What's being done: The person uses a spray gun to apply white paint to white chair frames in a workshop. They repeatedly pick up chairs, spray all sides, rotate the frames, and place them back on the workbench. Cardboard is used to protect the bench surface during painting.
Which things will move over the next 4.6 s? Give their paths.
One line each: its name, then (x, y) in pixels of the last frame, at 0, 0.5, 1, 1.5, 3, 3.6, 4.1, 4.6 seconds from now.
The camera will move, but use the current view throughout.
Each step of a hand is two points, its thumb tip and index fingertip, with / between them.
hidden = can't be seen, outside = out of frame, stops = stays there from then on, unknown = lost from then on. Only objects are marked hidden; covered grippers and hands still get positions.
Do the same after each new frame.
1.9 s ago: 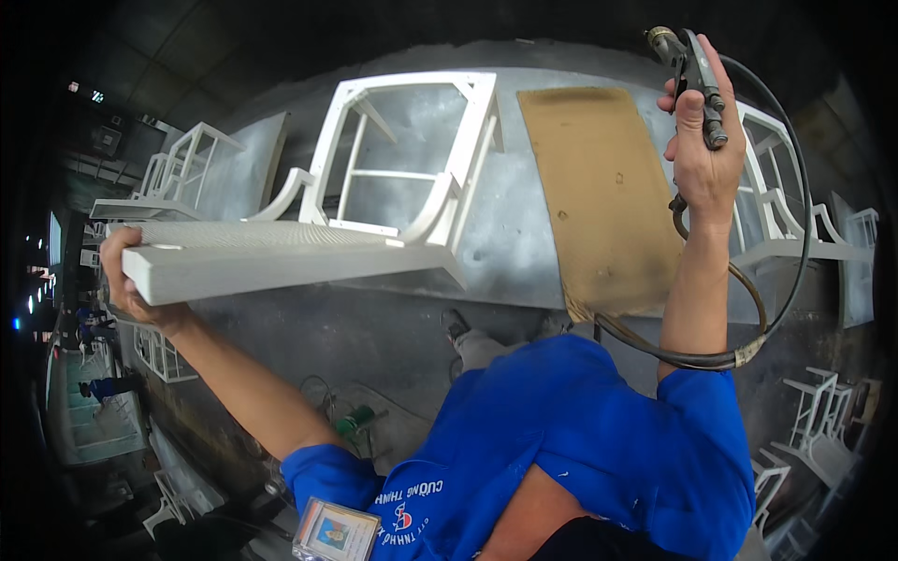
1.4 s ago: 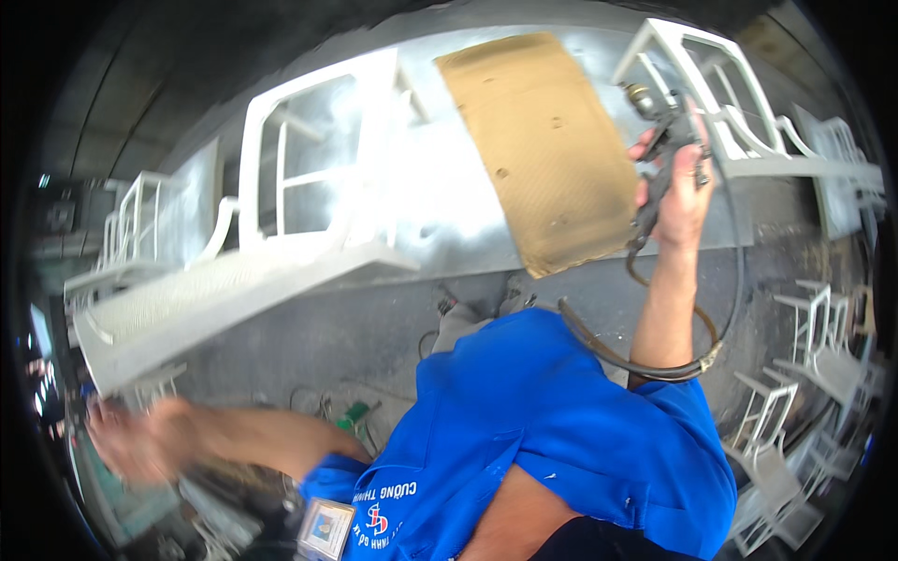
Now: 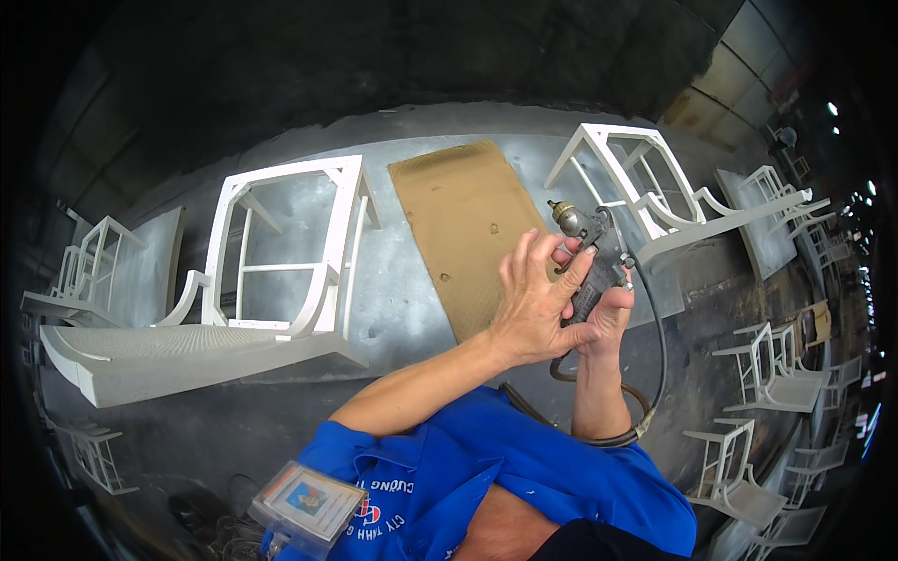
metal spray gun with hose: (596, 245) (594, 251) (606, 261) (616, 245) (643, 169) (558, 221) (520, 203) (633, 229)
white cane-back chair frame: (260, 306) (260, 306) (260, 306) (260, 306) (252, 285) (262, 296) (259, 301) (260, 318)
left hand: (602, 333)/(590, 248) (604, 344)/(590, 252) (606, 351)/(600, 266) (600, 348)/(598, 271) (69, 326)/(98, 322) (61, 326)/(92, 322) (57, 337)/(89, 329) (66, 446)/(57, 378)
right hand: (628, 299)/(585, 240) (631, 307)/(588, 247) (643, 307)/(605, 261) (634, 283)/(634, 225) (637, 168)/(660, 133) (540, 246)/(572, 189) (507, 224)/(527, 176) (626, 246)/(648, 212)

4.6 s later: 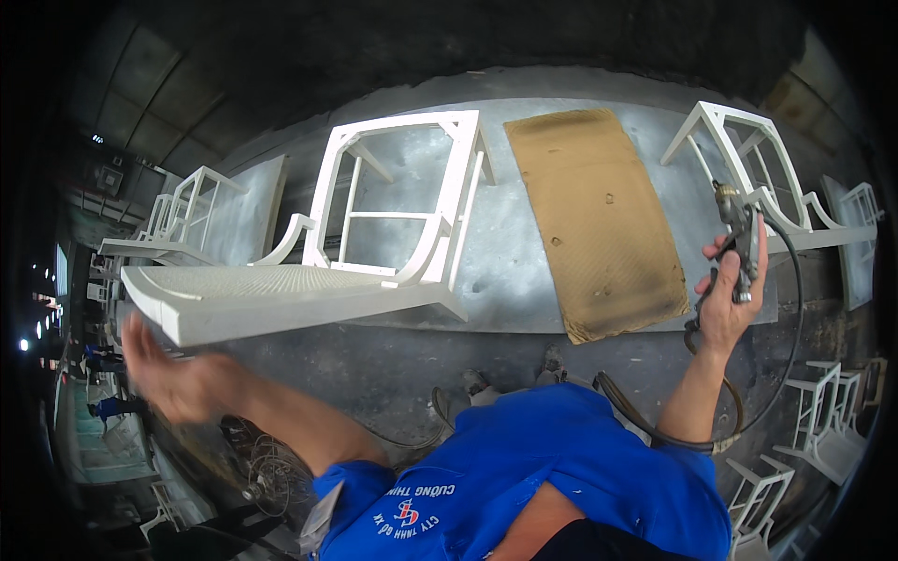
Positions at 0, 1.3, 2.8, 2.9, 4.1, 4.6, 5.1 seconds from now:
metal spray gun with hose: (738, 231) (724, 277) (644, 295) (646, 295) (701, 320) (678, 328) (666, 325)
left hand: (135, 379)/(136, 318) (472, 115)/(437, 112) (395, 122)/(385, 123) (408, 120)/(400, 123) (463, 122)/(444, 105) (488, 213)/(484, 190) (483, 216)/(484, 193)
right hand: (729, 249)/(755, 216) (714, 285)/(741, 272) (636, 292)/(657, 292) (640, 292)/(659, 292) (701, 327)/(704, 317) (677, 333)/(683, 327) (665, 331)/(672, 324)

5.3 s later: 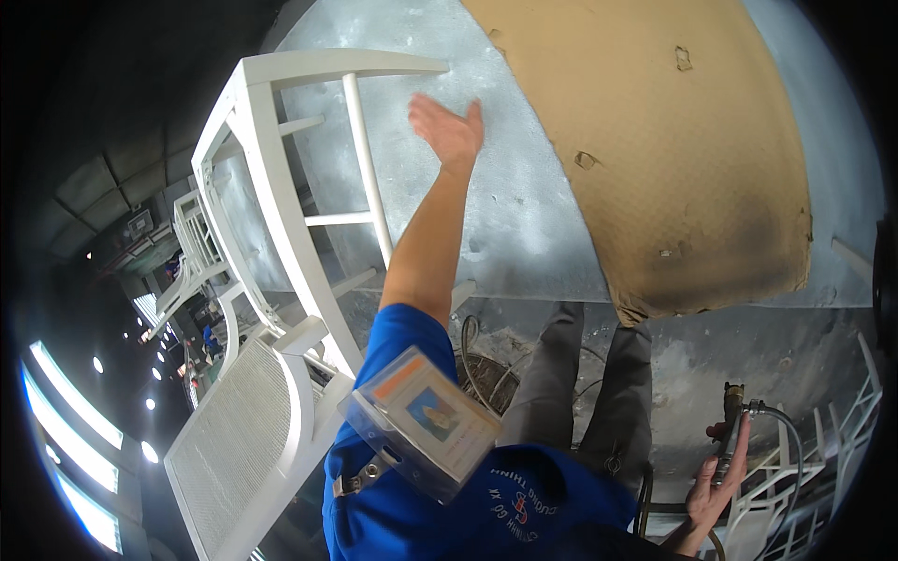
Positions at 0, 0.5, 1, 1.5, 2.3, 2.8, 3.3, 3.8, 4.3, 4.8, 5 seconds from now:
metal spray gun with hose: (731, 426) (727, 425) (740, 425) (751, 441) (737, 450) (761, 455) (743, 457) (746, 456) (737, 475) hidden hidden
left hand: (466, 102)/(411, 93) (506, 72)/(462, 73) (439, 78)/(411, 48) (412, 85)/(358, 76) (491, 111)/(473, 80) (559, 315)/(535, 283) (303, 85)/(240, 82) (306, 137)/(280, 98) (474, 329)/(459, 298) (504, 372)/(500, 345) (482, 370)/(475, 346)
right hand: (715, 458)/(745, 412) (709, 457)/(745, 409) (720, 458)/(754, 411) (735, 471)/(772, 416) (717, 483)/(762, 422) (745, 487)/(793, 424) (727, 478)/(768, 430) (731, 487)/(773, 431) (720, 501)/(773, 446) unknown

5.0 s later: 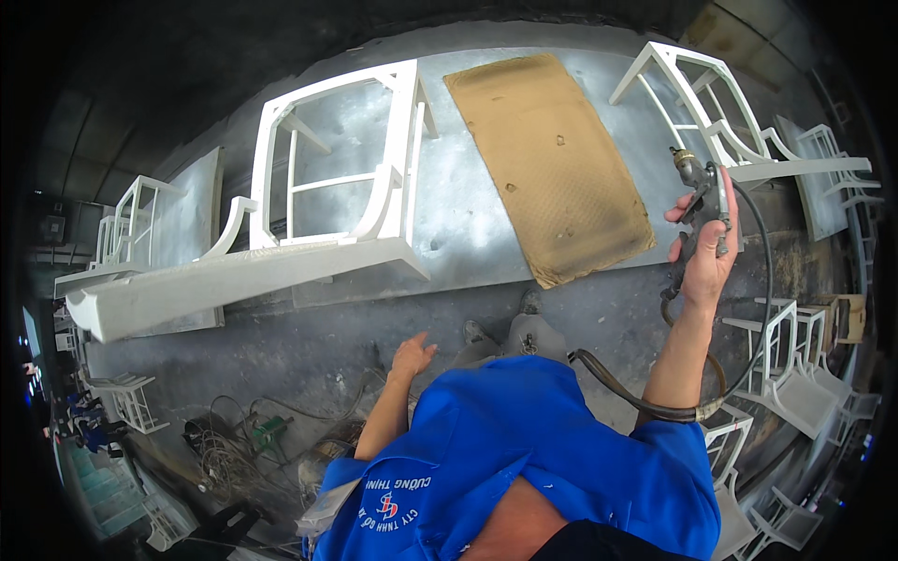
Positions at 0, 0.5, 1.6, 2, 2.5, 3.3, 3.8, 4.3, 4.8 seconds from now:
metal spray gun with hose: (704, 196) (623, 258) (667, 206) (692, 169) (760, 56) hidden hidden hidden (598, 91)
white cane-back chair frame: (309, 236) (309, 236) (309, 236) (309, 236) (309, 236) (309, 236) (309, 236) (313, 215) (314, 229)
left hand: (436, 348)/(426, 333) (439, 219)/(412, 198) (446, 236)/(417, 218) (462, 189)/(430, 163) (515, 216)/(497, 193) (400, 279)/(390, 267) (124, 420)/(109, 397) (63, 283)/(99, 277) (44, 298)/(99, 292)
right hand: (722, 222)/(719, 170) (616, 278)/(625, 230) (669, 214)/(662, 190) (704, 176)/(693, 153) (791, 78)/(760, 39) unknown

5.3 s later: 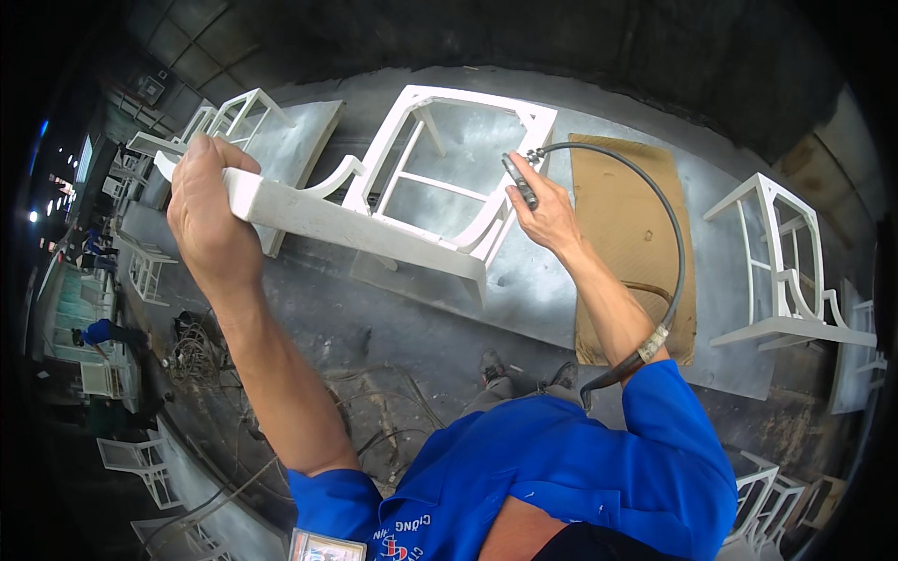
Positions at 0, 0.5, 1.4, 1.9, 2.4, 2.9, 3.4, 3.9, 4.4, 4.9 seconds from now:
metal spray gun with hose: (522, 174) (527, 168) (452, 186) (493, 122) (569, 185) (754, 335) (642, 405) (495, 444) (352, 282) (438, 152)
white cane-back chair frame: (404, 213) (405, 208) (412, 211) (425, 207) (456, 195) (552, 188) (518, 158) (535, 166) (535, 166) (534, 156)
left hand: (196, 142)/(244, 172) (188, 156)/(240, 176) (171, 246)/(216, 237) (175, 263)/(208, 256) (170, 256)/(193, 190) (341, 63)/(301, 77) outside (385, 225)/(389, 231) (391, 179)/(392, 184) (451, 123)/(455, 119)
right hand: (509, 190)/(511, 154) (514, 183)/(520, 146) (445, 201)/(434, 172) (481, 126)/(484, 102) (571, 204)/(564, 159) (752, 338)/(762, 324) (632, 411)/(667, 400) (478, 440)/(517, 441) (332, 287)/(368, 280) (424, 149)/(457, 138)

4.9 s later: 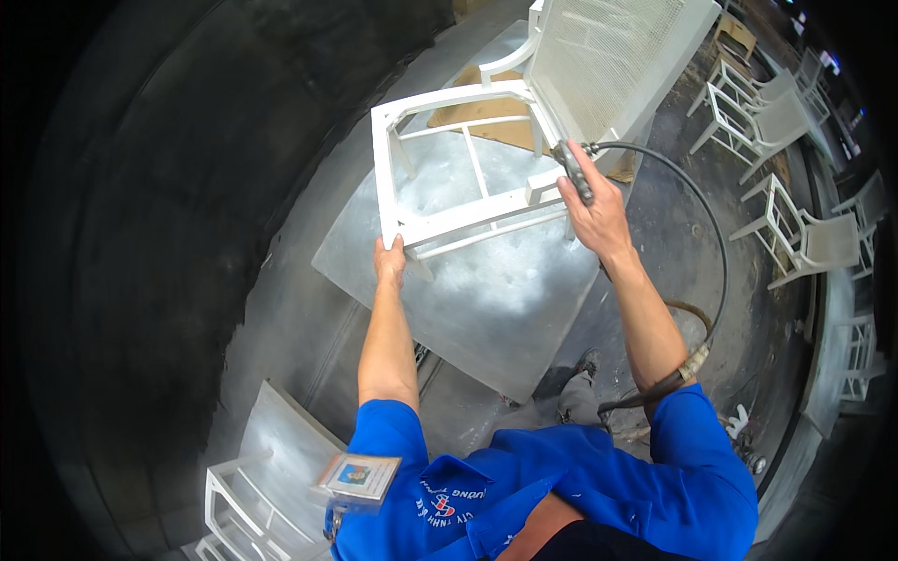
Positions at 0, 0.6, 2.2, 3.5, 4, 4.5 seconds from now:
metal spray gun with hose: (574, 167) (467, 171) (699, 292) (697, 210) (644, 184) (640, 218)
white cane-back chair frame: (519, 140) (511, 134) (566, 146) (591, 84) (511, 120) (424, 149)
brown cardboard sheet: (512, 115) (512, 115) (512, 115) (512, 115) (574, 92) (556, 105)
left hand: (398, 233)/(386, 233) (409, 242)/(396, 239) (405, 253)/(386, 257) (534, 259)/(487, 289) (510, 189)/(410, 269) (206, 196)/(181, 253)
right hand: (560, 182)/(568, 143) (458, 181)/(463, 146) (696, 322)/(694, 275) (640, 171)/(643, 170) (610, 174)/(628, 174) (606, 204)/(615, 201)

